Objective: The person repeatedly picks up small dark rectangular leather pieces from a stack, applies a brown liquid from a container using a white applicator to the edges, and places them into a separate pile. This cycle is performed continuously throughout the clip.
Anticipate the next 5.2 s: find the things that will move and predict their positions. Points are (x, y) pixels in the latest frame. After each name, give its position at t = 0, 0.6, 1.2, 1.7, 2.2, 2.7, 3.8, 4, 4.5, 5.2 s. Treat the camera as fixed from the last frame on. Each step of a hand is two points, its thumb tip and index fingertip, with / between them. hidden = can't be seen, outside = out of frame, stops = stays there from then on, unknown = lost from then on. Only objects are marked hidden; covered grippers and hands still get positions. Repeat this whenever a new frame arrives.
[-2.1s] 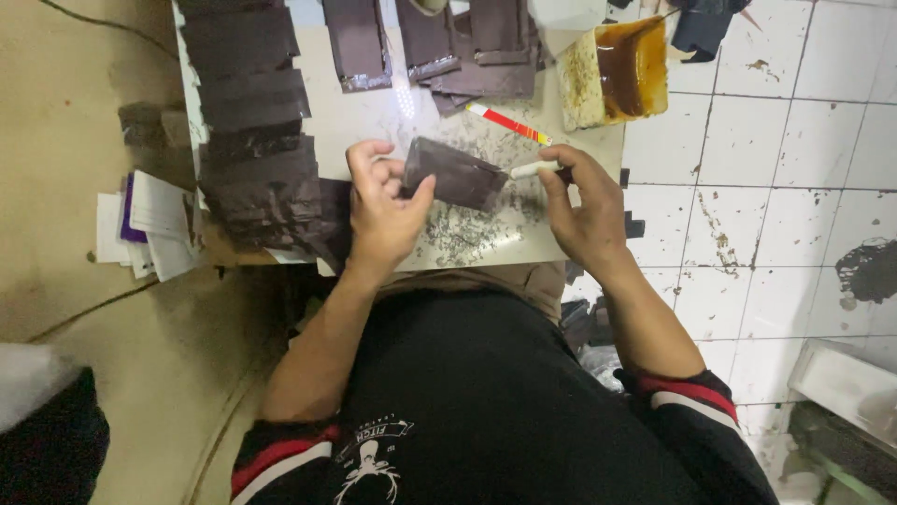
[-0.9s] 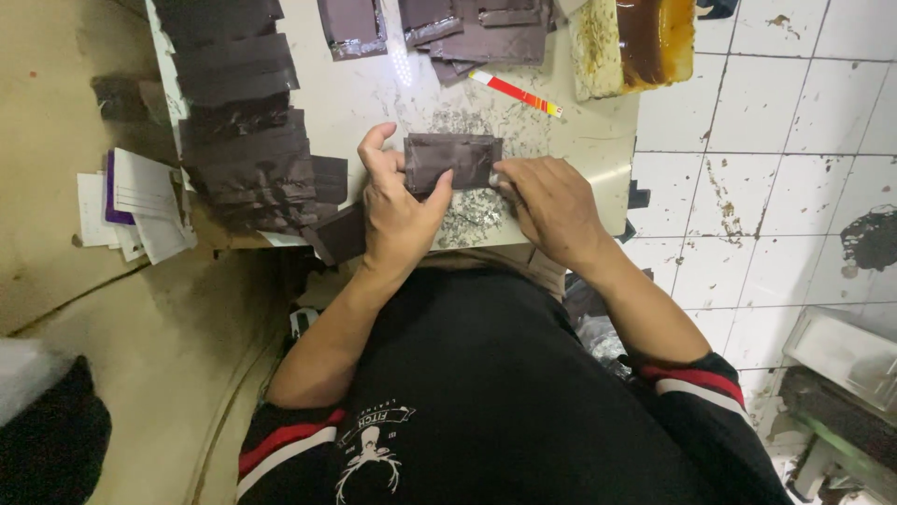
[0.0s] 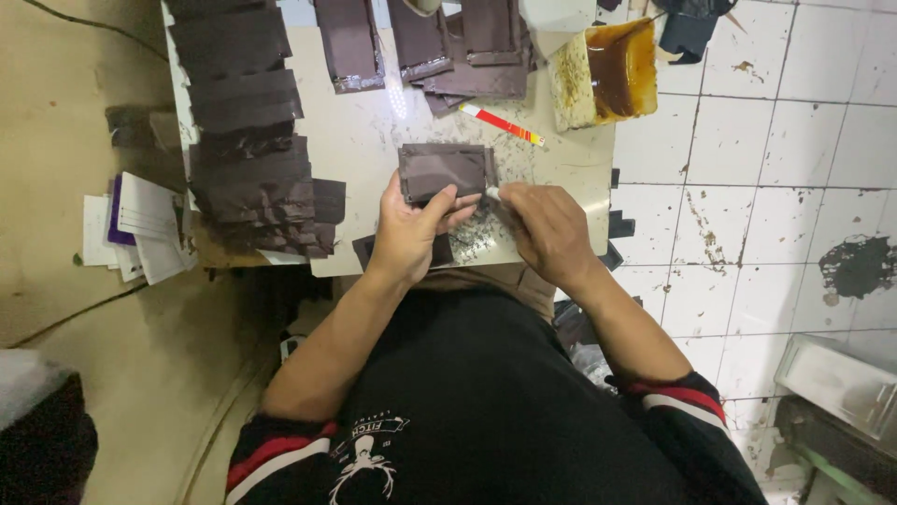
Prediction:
white applicator stick: (496, 194) (568, 209) (540, 200) (658, 84) (620, 68) (656, 77) (490, 176) (492, 184) (488, 214) (481, 181)
small dark rectangular leather piece: (446, 173) (434, 159) (301, 181) (280, 178) stops
small dark rectangular leather piece: (402, 252) (402, 252) (402, 252) (424, 249) (427, 244) (453, 219) (447, 207) stops
left hand: (456, 187)/(437, 170) (443, 176)/(428, 163) (275, 178)/(262, 160) (408, 235)/(396, 204) (419, 239)/(407, 224) (443, 202)/(445, 199) (452, 201)/(442, 186) stops
right hand: (504, 205)/(497, 192) (586, 210)/(593, 194) (555, 197)/(561, 181) (675, 86)/(673, 76) (623, 64)/(623, 56) (666, 69)/(664, 53) (499, 174)/(493, 162) (498, 184)/(493, 170) (490, 216)/(484, 204) (486, 180)/(481, 167)

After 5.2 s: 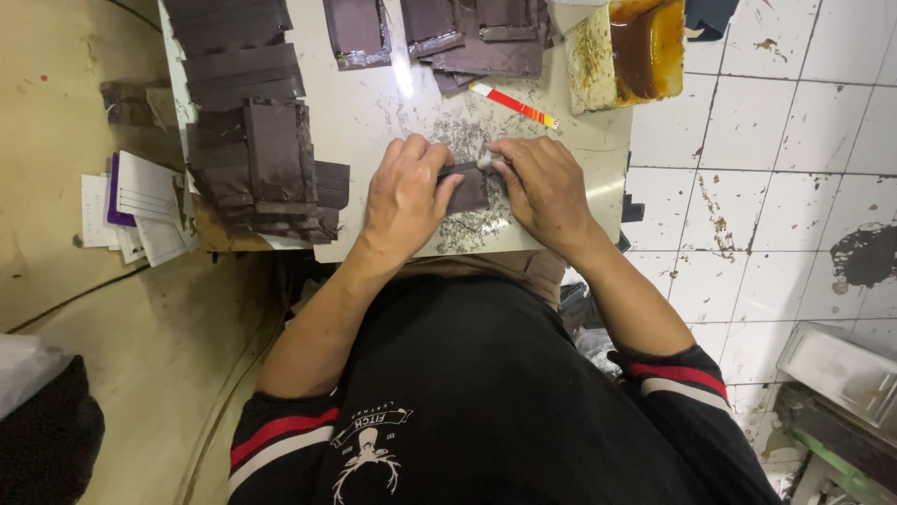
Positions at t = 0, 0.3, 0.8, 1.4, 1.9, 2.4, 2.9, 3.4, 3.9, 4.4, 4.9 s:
white applicator stick: (489, 161) (491, 193) (647, 117) (634, 40) (603, 206) (484, 118) (479, 145) (478, 201) (523, 150) (489, 128) (478, 141)
small dark rectangular leather piece: (454, 188) (454, 187) (456, 198) (451, 172) (448, 176) (446, 175) (446, 174) (444, 175) (435, 153) stops
left hand: (458, 180)/(448, 166) (456, 183)/(449, 169) (452, 186)/(444, 172) (438, 162)/(423, 121) (441, 165)/(421, 128) (441, 173)/(421, 130) (440, 171)/(421, 129) (437, 172)/(420, 131) (437, 179)/(389, 139) (415, 180)/(369, 123) (429, 178)/(374, 125)
right hand: (494, 160)/(489, 146) (493, 199)/(489, 183) (666, 129)/(657, 119) (644, 35)/(635, 37) (619, 201)/(597, 195) (492, 117)/(488, 102) (488, 141)/(480, 131) (483, 201)/(475, 189) (532, 149)/(530, 133) (496, 126)/(489, 111) (481, 141)/(476, 126)

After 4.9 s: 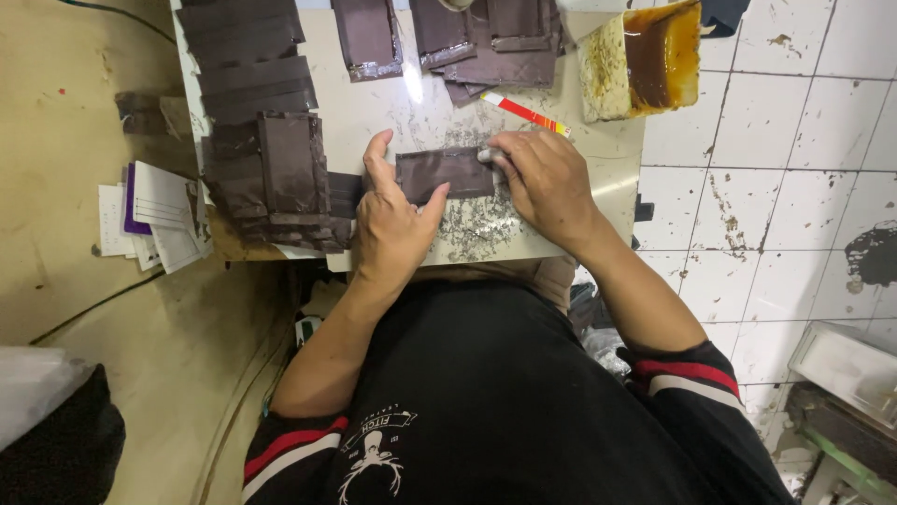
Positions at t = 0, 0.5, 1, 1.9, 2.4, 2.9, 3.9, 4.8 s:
white applicator stick: (489, 156) (489, 185) (497, 186) (501, 184) (504, 205) (710, 174) (588, 114) (584, 112)
small dark rectangular leather piece: (446, 174) (443, 176) (451, 170) (452, 154) (441, 146) (407, 132) (400, 144) (402, 136)
left hand: (440, 191)/(385, 140) (441, 189)/(386, 133) (468, 198)/(449, 169) (455, 170)/(450, 162) (443, 166)/(439, 159) (402, 156)/(397, 160) (378, 131)/(370, 139) (247, 55)/(223, 57)
right hand: (492, 156)/(488, 141) (494, 195)/(489, 176) (501, 187)/(494, 173) (510, 196)/(502, 181) (517, 210)/(509, 199) (723, 187)/(745, 185) (576, 160)/(579, 132) (552, 163)/(569, 168)

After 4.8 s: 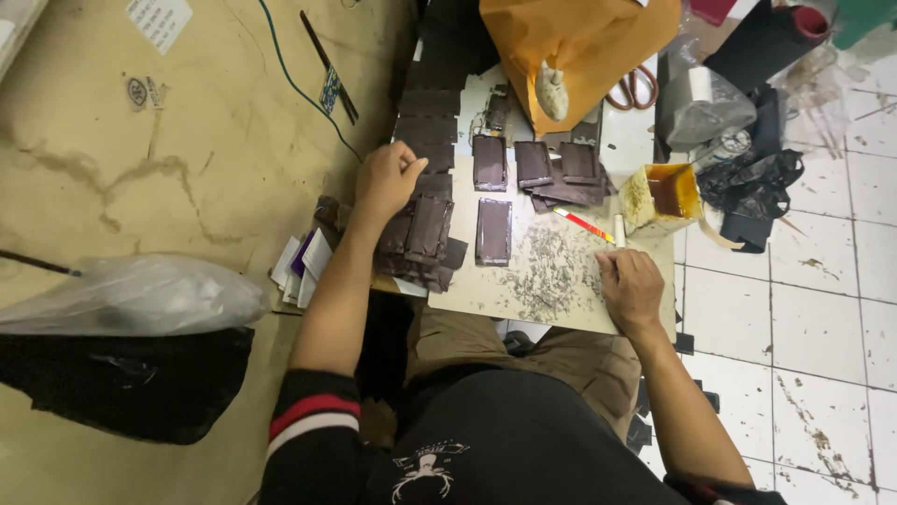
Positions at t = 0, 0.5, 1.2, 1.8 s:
wide dark leather panel: (425, 189) (421, 193) (531, 272) (527, 282)
left hand: (426, 164)/(413, 164) (423, 199)/(421, 180) (529, 248)/(531, 244) (476, 234)/(478, 237)
right hand: (595, 254)/(608, 262) (598, 250)/(603, 254) (589, 232)/(591, 227) (501, 194)/(493, 197)

